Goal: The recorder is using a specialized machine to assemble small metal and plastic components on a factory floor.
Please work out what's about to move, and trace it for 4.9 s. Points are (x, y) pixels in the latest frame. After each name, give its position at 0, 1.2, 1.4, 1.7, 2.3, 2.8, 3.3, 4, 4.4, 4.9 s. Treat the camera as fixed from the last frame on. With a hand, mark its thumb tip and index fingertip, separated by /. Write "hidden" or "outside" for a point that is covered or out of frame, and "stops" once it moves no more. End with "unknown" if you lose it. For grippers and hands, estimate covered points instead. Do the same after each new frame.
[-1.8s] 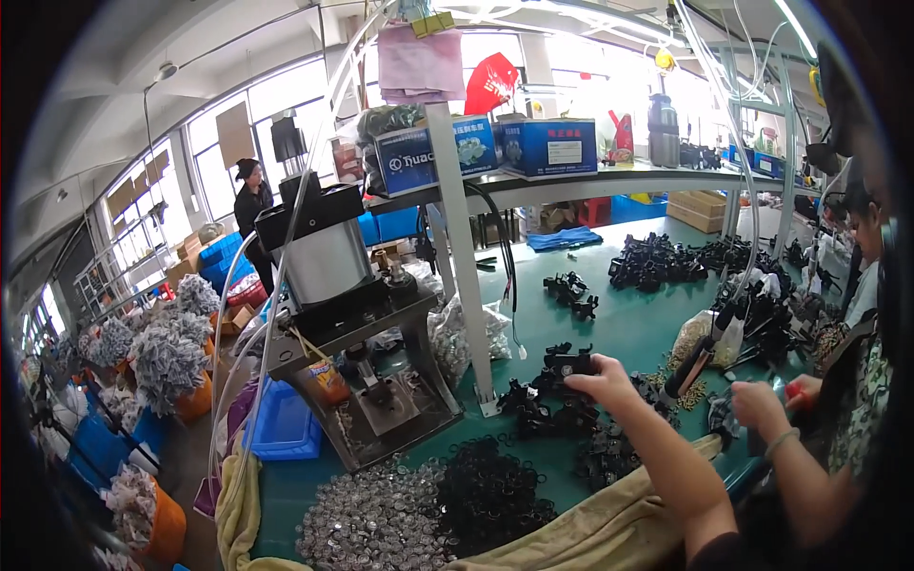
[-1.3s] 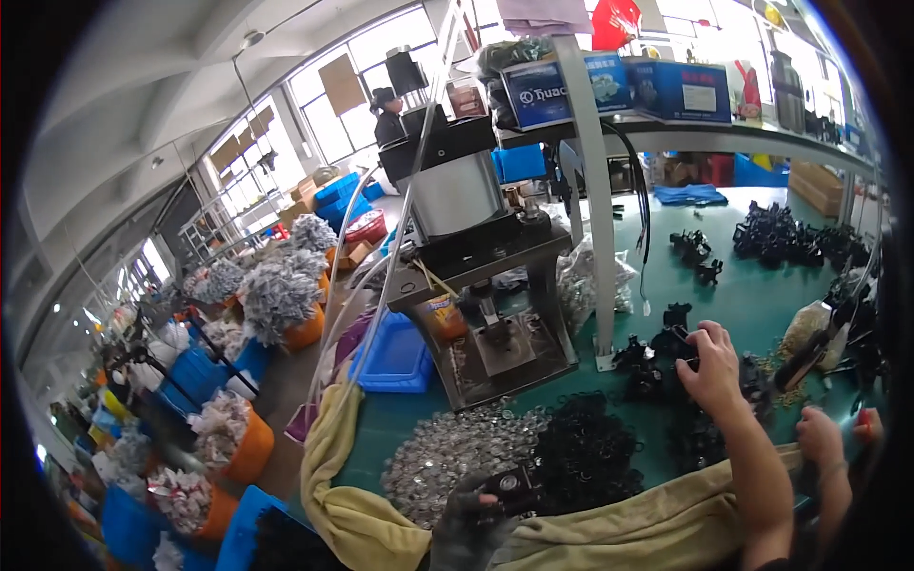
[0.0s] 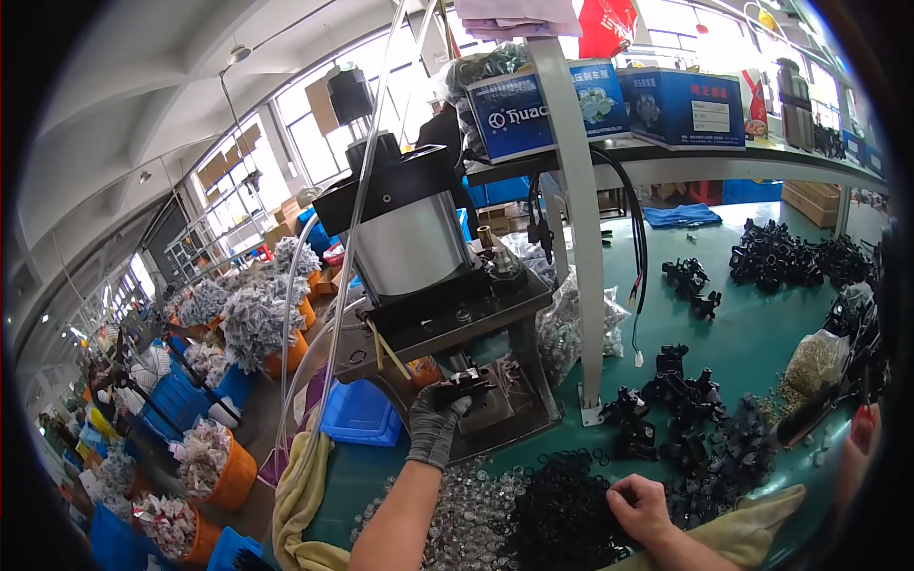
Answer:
black brake cylinder housing: (461, 388) (467, 388) (466, 387) (464, 388) (464, 389) (465, 388) (493, 461) stops
left hand: (467, 401)/(452, 387) (470, 399)/(458, 388) (469, 401)/(458, 388) (468, 401)/(456, 388) (468, 401)/(456, 388) (469, 399)/(457, 388) (386, 469)/(393, 458) outside outside outside
right hand: (610, 495)/(615, 496) (610, 497)/(616, 497) (610, 498)/(616, 496) (610, 498)/(615, 496) (609, 498)/(616, 498) (610, 499)/(616, 497) (619, 497)/(623, 494) (578, 543)/(576, 544) (583, 535)/(589, 530) (601, 524)/(601, 526)

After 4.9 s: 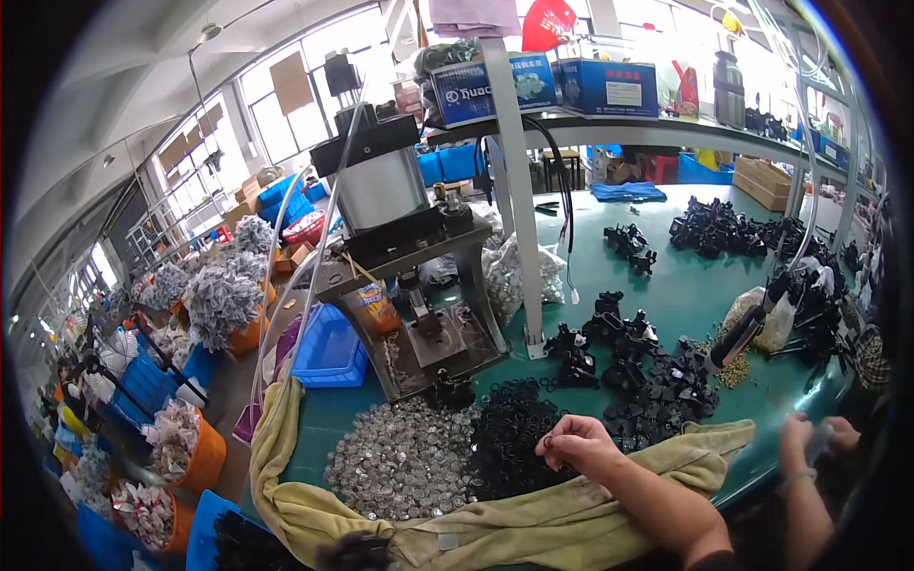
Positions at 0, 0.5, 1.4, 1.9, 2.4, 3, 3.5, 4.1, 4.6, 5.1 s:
black brake cylinder housing: (363, 551) (555, 484) (544, 503) (544, 518) (496, 524) hidden hidden hidden hidden hidden
black rubber O-ring: (547, 444) (553, 451) (541, 476) (533, 491) hidden hidden hidden hidden hidden hidden
left hand: (372, 564)/(369, 542) (574, 512)/(537, 475) (524, 521)/(499, 490) (556, 540)/(525, 489) (521, 546)/(482, 507) (510, 550)/(483, 506) (502, 542)/(480, 503) (567, 494)/(554, 462) (477, 536)/(465, 511) (500, 553)/(492, 526)
right hand: (554, 439)/(554, 441) (562, 448)/(560, 449) (566, 478)/(568, 475) (541, 491)/(542, 487) (528, 521)/(524, 513) (523, 538)/(517, 522) (513, 532)/(514, 520) (495, 518)/(505, 516) (498, 518)/(510, 517) (510, 501)/(521, 502)

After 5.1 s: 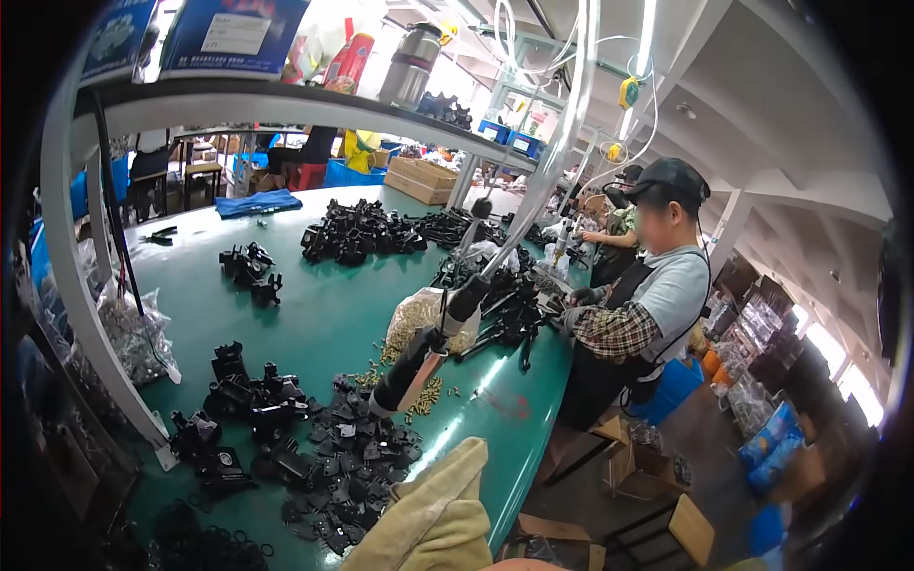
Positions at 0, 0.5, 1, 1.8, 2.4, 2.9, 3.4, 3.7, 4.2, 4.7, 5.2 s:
right hand: outside outside outside (364, 553)/(353, 548) outside outside outside outside outside outside outside

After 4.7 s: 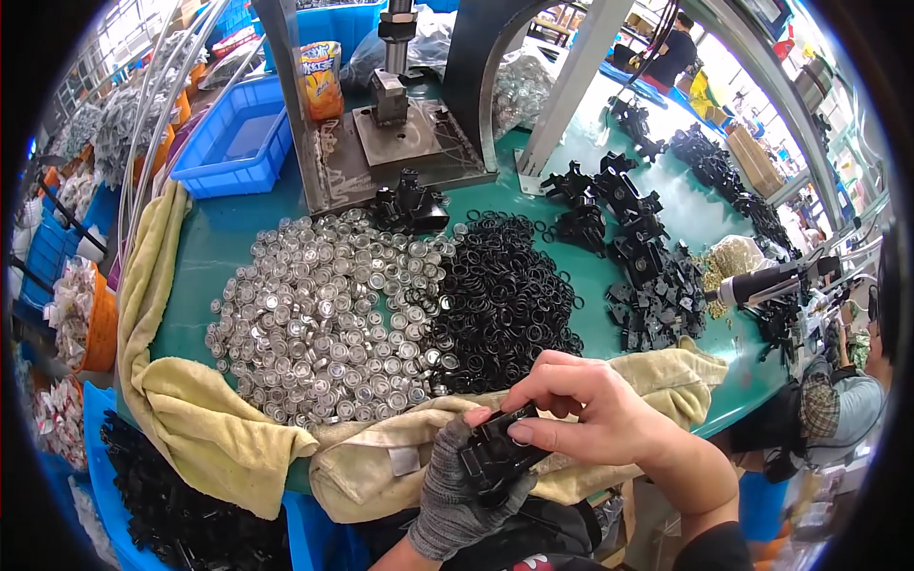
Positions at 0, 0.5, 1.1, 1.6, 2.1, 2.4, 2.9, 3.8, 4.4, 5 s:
black brake cylinder housing: (408, 204) (408, 204) (408, 204) (403, 203) (578, 222) (618, 243) (641, 204) (643, 193) hidden hidden
black brake cylinder housing: (501, 451) (500, 450) (495, 445) (505, 450) (485, 450) (469, 450) (470, 435) (372, 144) (367, 134) (372, 127)
round metal-rimmed sight glass: (520, 434) (520, 434) (513, 427) (516, 436) (489, 443) (471, 443) (464, 436) hidden hidden hidden
left hand: (539, 485)/(487, 415) (531, 480)/(479, 412) (516, 468)/(488, 413) (524, 475)/(480, 411) (506, 480)/(467, 422) (499, 477)/(445, 418) (505, 473)/(453, 411) (377, 158)/(361, 128) (347, 116)/(362, 111) (374, 136)/(361, 112)
right hand: (518, 434)/(509, 409) (513, 435)/(506, 412) (511, 426)/(507, 399) (431, 227)/(406, 198) (589, 216)/(579, 182) (633, 239)/(611, 215) (657, 216)/(652, 200) (566, 277)/(570, 278) stops

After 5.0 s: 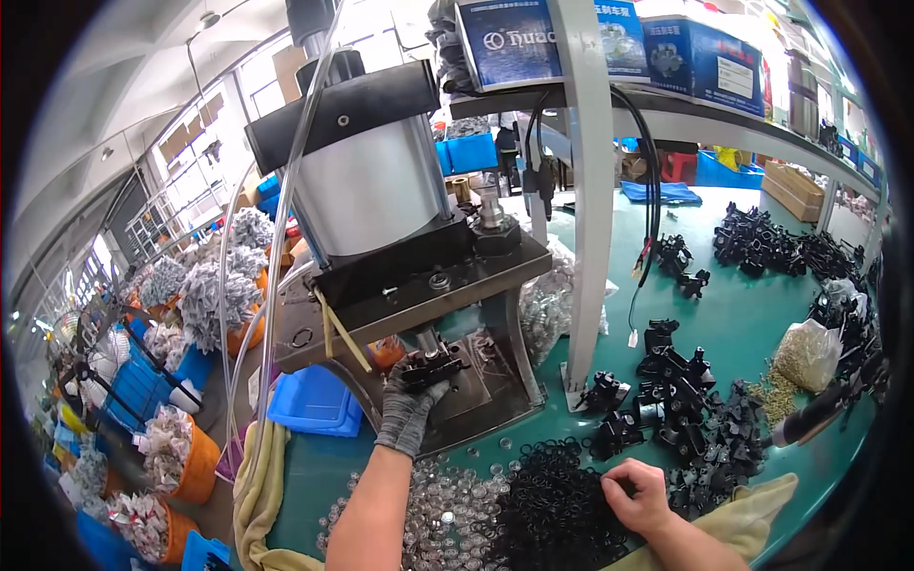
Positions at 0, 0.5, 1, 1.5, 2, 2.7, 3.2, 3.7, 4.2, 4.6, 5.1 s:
black brake cylinder housing: (431, 368) (430, 368) (430, 366) (429, 369) (434, 366) (532, 478) (599, 487) (620, 389) hidden hidden hidden
round metal-rimmed sight glass: hidden hidden hidden hidden hidden (544, 473) (608, 486) hidden hidden hidden hidden
left hand: (434, 379)/(419, 354) (444, 383)/(422, 354) (438, 379)/(420, 354) (434, 375)/(419, 354) (438, 373)/(422, 350) (532, 507)/(515, 442) (587, 507)/(581, 441) (612, 412)/(607, 364) outside outside outside
right hand: (607, 482)/(609, 483) (608, 483)/(610, 484) (608, 485)/(610, 485) (607, 487)/(609, 487) (608, 482)/(611, 482) (603, 483)/(605, 483) (600, 484)/(605, 484) (590, 497)/(595, 495) (622, 465)/(622, 468) (612, 487)/(606, 481) (614, 486)/(615, 488)

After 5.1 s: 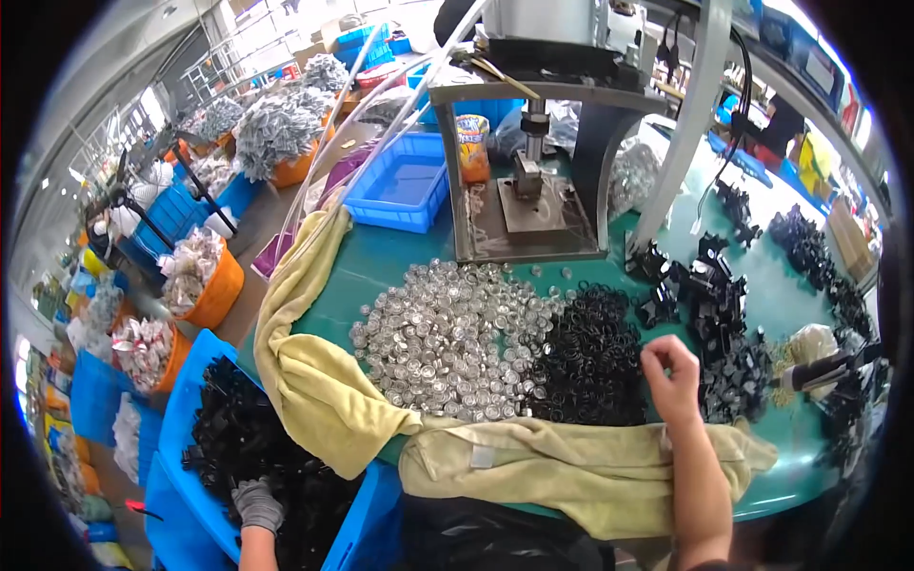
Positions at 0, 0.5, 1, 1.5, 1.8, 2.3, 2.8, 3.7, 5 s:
black brake cylinder housing: hidden hidden (476, 441) (525, 434) (514, 449) (503, 432) (494, 429) (492, 442) (494, 435)
round metal-rimmed sight glass: hidden hidden hidden hidden hidden hidden hidden (523, 341) (529, 393)
black rubber O-ring: hidden (642, 349) (534, 391) hidden hidden hidden hidden (502, 430) (506, 429)
left hand: (273, 502)/(263, 482) (256, 514)/(246, 501) (427, 456)/(439, 421) (501, 412)/(529, 396) (539, 424)/(551, 392) (459, 415)/(490, 396) (472, 471)/(493, 391) (487, 451)/(487, 407) (514, 460)/(487, 399)
right hand: (648, 353)/(649, 354) (646, 350)/(646, 350) (571, 379)/(560, 375) (580, 424)/(595, 413) (572, 428)/(580, 412) (537, 427)/(537, 413) (532, 438)/(525, 419) (527, 350)/(529, 339) (543, 397)/(536, 392)

